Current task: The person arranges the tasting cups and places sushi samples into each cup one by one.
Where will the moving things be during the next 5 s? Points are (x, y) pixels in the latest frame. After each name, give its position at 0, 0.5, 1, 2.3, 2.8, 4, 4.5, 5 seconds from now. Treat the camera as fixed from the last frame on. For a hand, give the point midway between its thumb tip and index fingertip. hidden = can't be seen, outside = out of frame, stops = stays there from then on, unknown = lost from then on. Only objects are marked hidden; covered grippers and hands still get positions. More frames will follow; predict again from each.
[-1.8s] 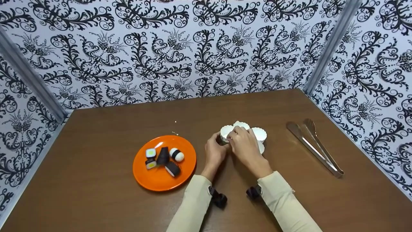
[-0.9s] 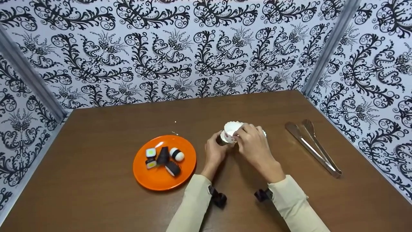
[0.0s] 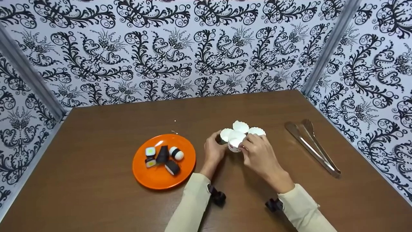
white patterned paper cup: (236, 142) (236, 146) (235, 149) stops
left hand: (227, 139) (228, 139) (225, 140) (225, 140) (226, 140) (196, 134) (167, 136) (142, 145)
right hand: (242, 150) (243, 153) (241, 156) (242, 158) (243, 157) (259, 136) (278, 134) (292, 134)

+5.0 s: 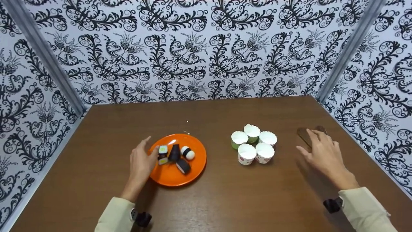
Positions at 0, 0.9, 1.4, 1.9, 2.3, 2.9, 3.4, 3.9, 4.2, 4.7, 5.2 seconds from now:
metal tongs: (321, 143) (321, 143) (325, 151) (323, 149) (322, 149) (323, 149) (323, 149) (325, 148) (326, 149) (327, 147) (322, 141)
left hand: (156, 143) (148, 159) (150, 162) stops
right hand: (304, 139) (321, 151) (322, 156) (323, 158) (322, 158) (322, 158) (323, 156) (325, 152) (325, 153) (326, 149) (319, 142)

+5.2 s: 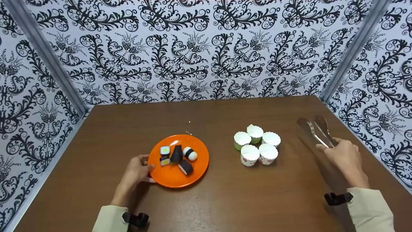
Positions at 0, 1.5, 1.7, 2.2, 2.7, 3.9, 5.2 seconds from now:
metal tongs: (330, 146) (305, 141) (299, 142) (283, 143) (269, 143) (235, 150) (219, 159)
right hand: (323, 143) (297, 137) (291, 138) (277, 142) (263, 144) (230, 152) (216, 163)

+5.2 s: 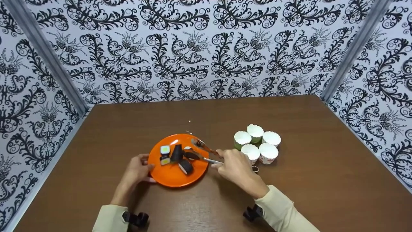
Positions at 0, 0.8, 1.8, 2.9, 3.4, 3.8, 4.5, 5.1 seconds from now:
metal tongs: (220, 159) (218, 161) (221, 159) (232, 147) (241, 143) (251, 137) (268, 133) (279, 133)
white sushi with black band: (190, 153) (190, 153) (192, 153) (202, 137) (209, 133) (218, 126) (234, 123) (246, 121)
right hand: (216, 163) (215, 167) (219, 165) (227, 151) (235, 146) (243, 139) (262, 135) (272, 134)

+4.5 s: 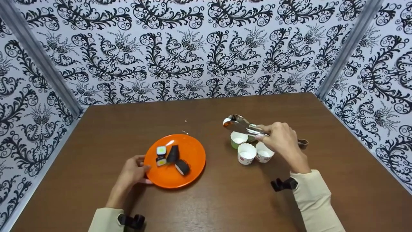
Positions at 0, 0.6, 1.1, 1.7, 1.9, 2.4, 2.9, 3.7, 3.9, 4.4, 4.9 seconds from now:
metal tongs: (264, 132) (275, 132) (284, 132) (283, 132) (282, 132) (281, 134) (280, 134) (277, 133) (273, 134) (259, 139) (251, 142)
white sushi with black band: (230, 122) (242, 120) (253, 119) (253, 124) (253, 125) (253, 128) (253, 130) stops
right hand: (258, 133) (268, 132) (277, 131) (278, 132) (277, 132) (275, 134) (276, 136) (271, 133) (266, 134) (256, 144) (246, 145)

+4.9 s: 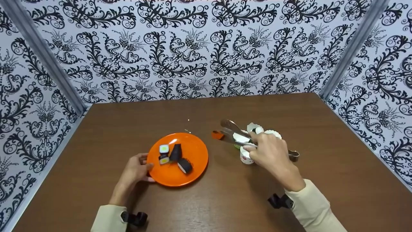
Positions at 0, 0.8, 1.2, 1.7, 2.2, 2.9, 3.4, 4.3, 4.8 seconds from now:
metal tongs: (254, 142) (237, 154) (228, 161) (222, 167) (218, 172) (215, 172) (215, 173) (217, 171) (222, 168)
right hand: (249, 145) (232, 157) (224, 162) (217, 169) (214, 175) (213, 177) (213, 179) (218, 174) (221, 171)

